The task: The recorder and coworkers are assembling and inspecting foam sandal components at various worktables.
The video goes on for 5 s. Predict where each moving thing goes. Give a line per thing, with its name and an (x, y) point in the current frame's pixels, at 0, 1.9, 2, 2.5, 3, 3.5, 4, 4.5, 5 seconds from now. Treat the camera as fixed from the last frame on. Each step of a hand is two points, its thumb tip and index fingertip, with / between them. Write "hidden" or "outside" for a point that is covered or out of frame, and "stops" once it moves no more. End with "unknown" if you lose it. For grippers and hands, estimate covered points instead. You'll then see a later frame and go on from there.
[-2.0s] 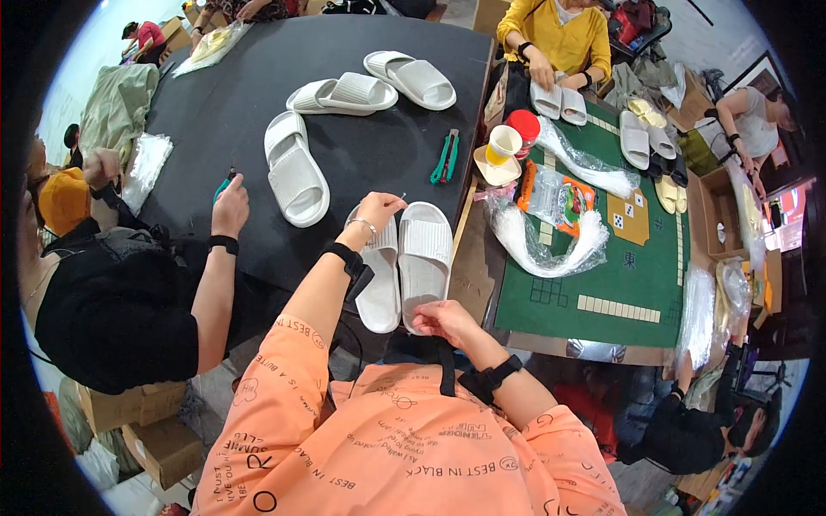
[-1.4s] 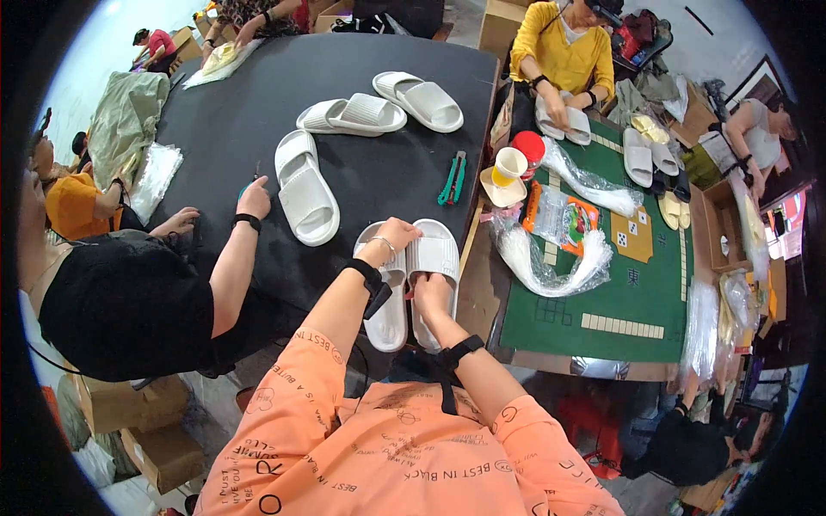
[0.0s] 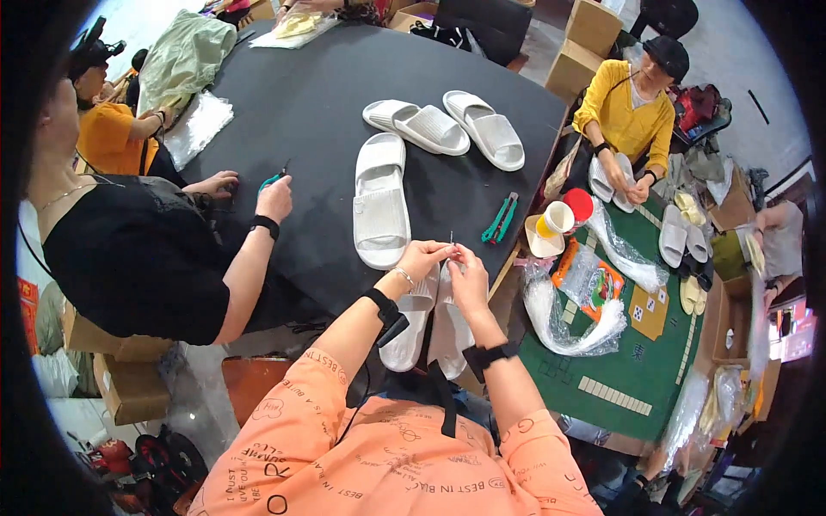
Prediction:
white foam slide sandal: (408, 320) (408, 320) (408, 320) (408, 320) (408, 320) (408, 320) (408, 320) (415, 319) (511, 340)
white foam slide sandal: (450, 322) (450, 322) (450, 322) (450, 322) (450, 322) (450, 322) (450, 322) (465, 308) (561, 349)
left hand: (450, 250)/(454, 251) (446, 248)/(450, 249) (448, 250)/(451, 250) (450, 258)/(451, 258) (450, 260)/(450, 259) (449, 259)/(449, 257) (447, 259)/(449, 257) (455, 258)/(457, 258) (487, 294)/(493, 290)
right hand: (454, 261)/(459, 248) (452, 257)/(450, 258) (452, 257)/(451, 259) (456, 257)/(454, 262) (456, 261)/(453, 264) (452, 262)/(450, 266) (453, 260)/(450, 265) (438, 330)/(450, 328) (535, 360)/(537, 366)

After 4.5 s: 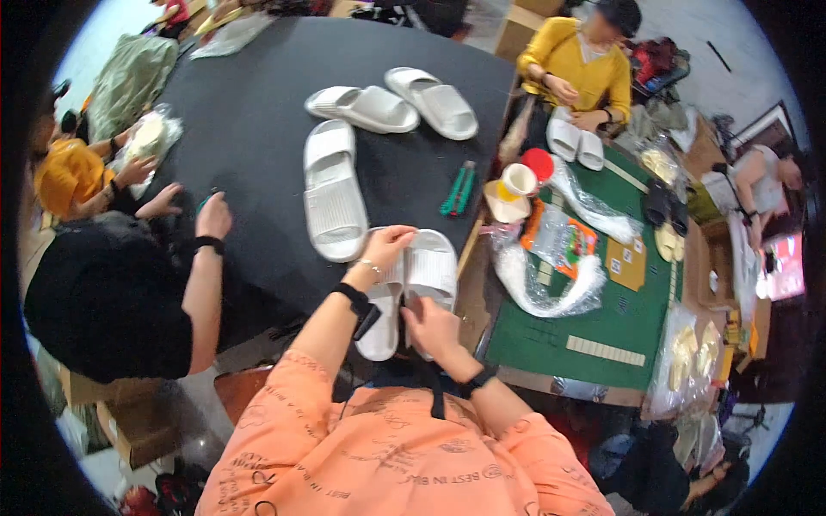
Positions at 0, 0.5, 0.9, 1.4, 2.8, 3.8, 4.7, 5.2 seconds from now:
white foam slide sandal: (382, 303) (484, 308) (591, 365) (610, 342) stops
white foam slide sandal: (431, 284) (538, 310) (627, 366) hidden (628, 367) stops
white foam slide sandal: (337, 209) (337, 209) (314, 220) (327, 208) (417, 271) (355, 284) (364, 285) (364, 285)
white foam slide sandal: (330, 155) (330, 155) (307, 169) (321, 159) (514, 284) (424, 263) stops
left hand: (413, 234)/(414, 234) (449, 266)/(455, 261) (352, 250)/(341, 256) (333, 244)/(323, 238) (392, 209)/(403, 196) (334, 262)/(308, 247) (511, 321)/(511, 316) (505, 321)/(510, 312)
right hand: (408, 311)/(419, 307) (513, 324)/(516, 331) (616, 356)/(615, 354) (632, 346)/(634, 342) (566, 249)/(546, 240) (593, 287)/(595, 288) (593, 289)/(591, 291) (673, 286)/(671, 284)

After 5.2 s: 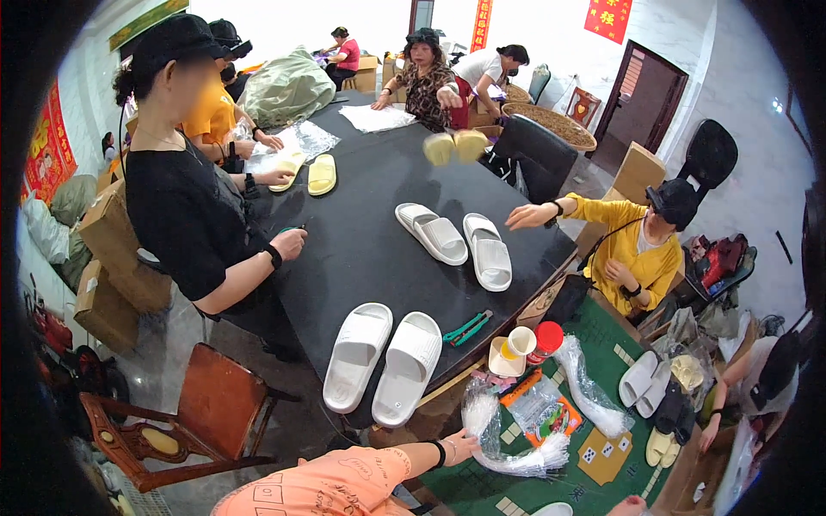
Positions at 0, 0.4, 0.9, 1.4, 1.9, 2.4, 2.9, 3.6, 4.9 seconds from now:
white foam slide sandal: (407, 368) (407, 368) (407, 368) (407, 368) (407, 368) (407, 368) (401, 359) (394, 355) (394, 355)
thin white plastic tie: hidden hidden (429, 399) (393, 372) (361, 369) (376, 361) (421, 352) (427, 352) (417, 351)
left hand: (457, 458)/(466, 455) (490, 459)/(482, 462) (418, 396)/(412, 411) (371, 383)/(382, 373) (386, 319)/(383, 323) (399, 314)/(397, 319) (419, 339)/(420, 336) (416, 352)/(416, 353) (426, 322)/(425, 325)
right hand: (643, 487)/(642, 486) (625, 455)/(618, 457) (436, 416)/(436, 410) (409, 379)/(402, 377) (359, 370)/(355, 374) (369, 371)/(376, 362) (411, 372)/(429, 362) (413, 357)/(428, 353) (406, 372)/(406, 372)

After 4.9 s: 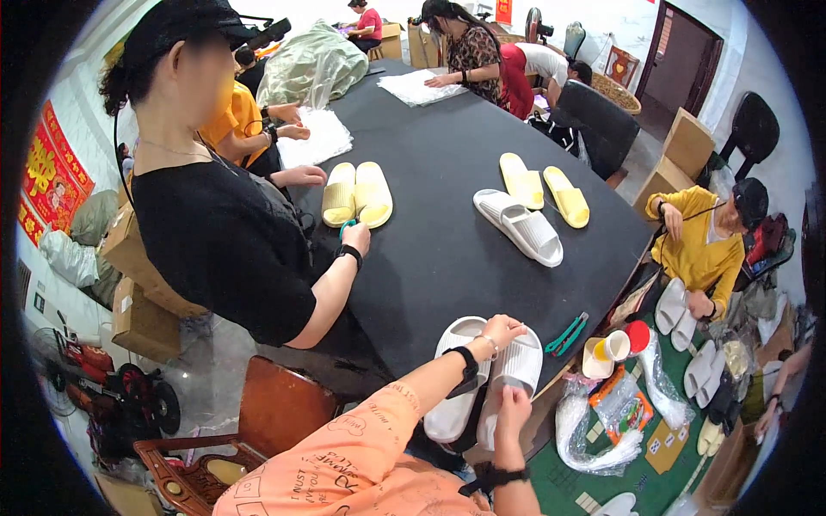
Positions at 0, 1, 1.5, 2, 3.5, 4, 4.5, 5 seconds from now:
thin white plastic tie: (516, 361) (510, 329) (510, 334) (510, 335) (506, 332) (511, 333) stops
left hand: (524, 330)/(521, 330) (507, 321)/(507, 327) (510, 324)/(507, 330) (512, 326)/(509, 331) (506, 329)/(505, 326) (508, 333)/(506, 334) stops
right hand: (508, 387)/(506, 385) (520, 333)/(513, 336) (519, 334)/(514, 334) (516, 335)/(512, 337) (512, 331)/(508, 334) (517, 335)/(515, 337) stops

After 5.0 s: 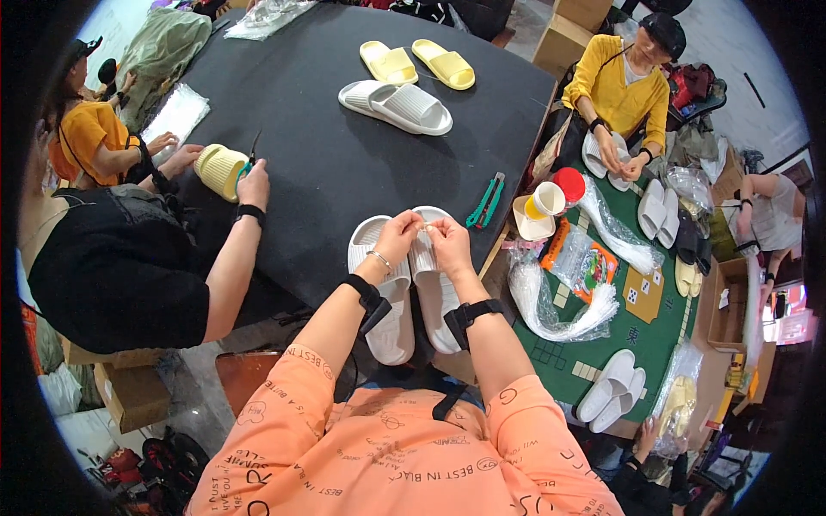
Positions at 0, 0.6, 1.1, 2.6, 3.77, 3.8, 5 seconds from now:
white foam slide sandal: (385, 292) (385, 292) (383, 293) (588, 382) (595, 381) stops
white foam slide sandal: (438, 281) (438, 281) (443, 273) (616, 396) stops
yellow foam slide sandal: (223, 173) (223, 173) (223, 173) (223, 173) (445, 264) (445, 278) (396, 311)
yellow foam slide sandal: (207, 122) (207, 122) (207, 122) (207, 122) (458, 178) (463, 191) (474, 319)
left hand: (421, 226)/(422, 227) (421, 227)/(422, 230) (409, 219)/(408, 216) (412, 234)/(407, 229) (407, 290)/(419, 265) (402, 301)/(416, 276) (394, 246)/(406, 248)
right hand: (430, 228)/(429, 229) (426, 227)/(425, 228) (429, 269)/(436, 263) (608, 393)/(613, 392) (520, 277)/(527, 252) (518, 267)/(518, 241) (495, 265)/(491, 259)

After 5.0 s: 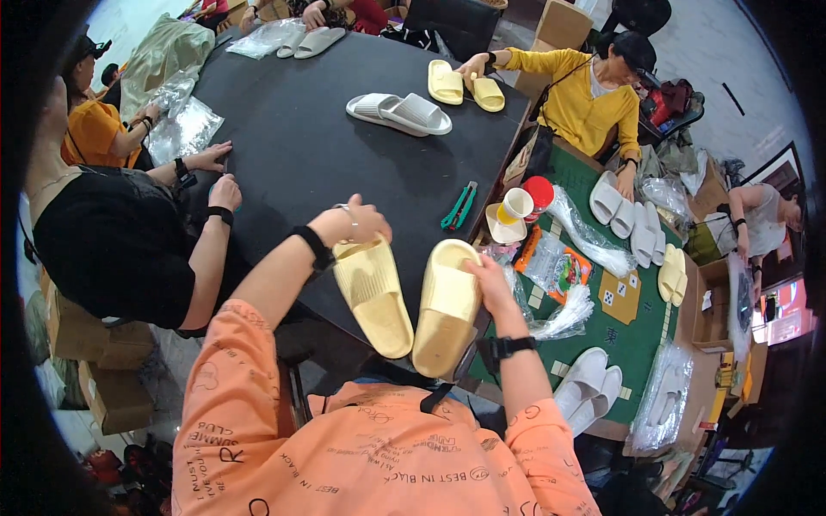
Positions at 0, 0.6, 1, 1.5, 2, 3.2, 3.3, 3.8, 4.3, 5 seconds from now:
yellow foam slide sandal: (373, 294) (367, 263) (359, 255) (351, 257) (360, 261) (373, 264) (378, 267) (372, 272) (374, 273) (374, 280)
yellow foam slide sandal: (447, 307) (421, 274) stops
thin white plastic tie: hidden hidden hidden (573, 318) (617, 330) (377, 267) (378, 263) (366, 267) (372, 281) (421, 248)
left hand: (374, 242)/(384, 245) (402, 292)/(383, 266) (384, 272)/(370, 252) (380, 270)/(366, 251) (389, 272)/(373, 252) (368, 218)/(364, 219) (372, 223)/(366, 230) (363, 221)/(362, 223) (381, 229)/(377, 234) (382, 234)/(384, 226)
right hand: (467, 262)/(463, 257) (441, 219)/(445, 212) (585, 310)/(585, 311) (575, 318)/(573, 321) (651, 332)/(649, 332) (381, 266)/(378, 267) (382, 261)/(377, 259) (367, 255)/(363, 256) (374, 283)/(369, 285) (485, 274)/(489, 267)

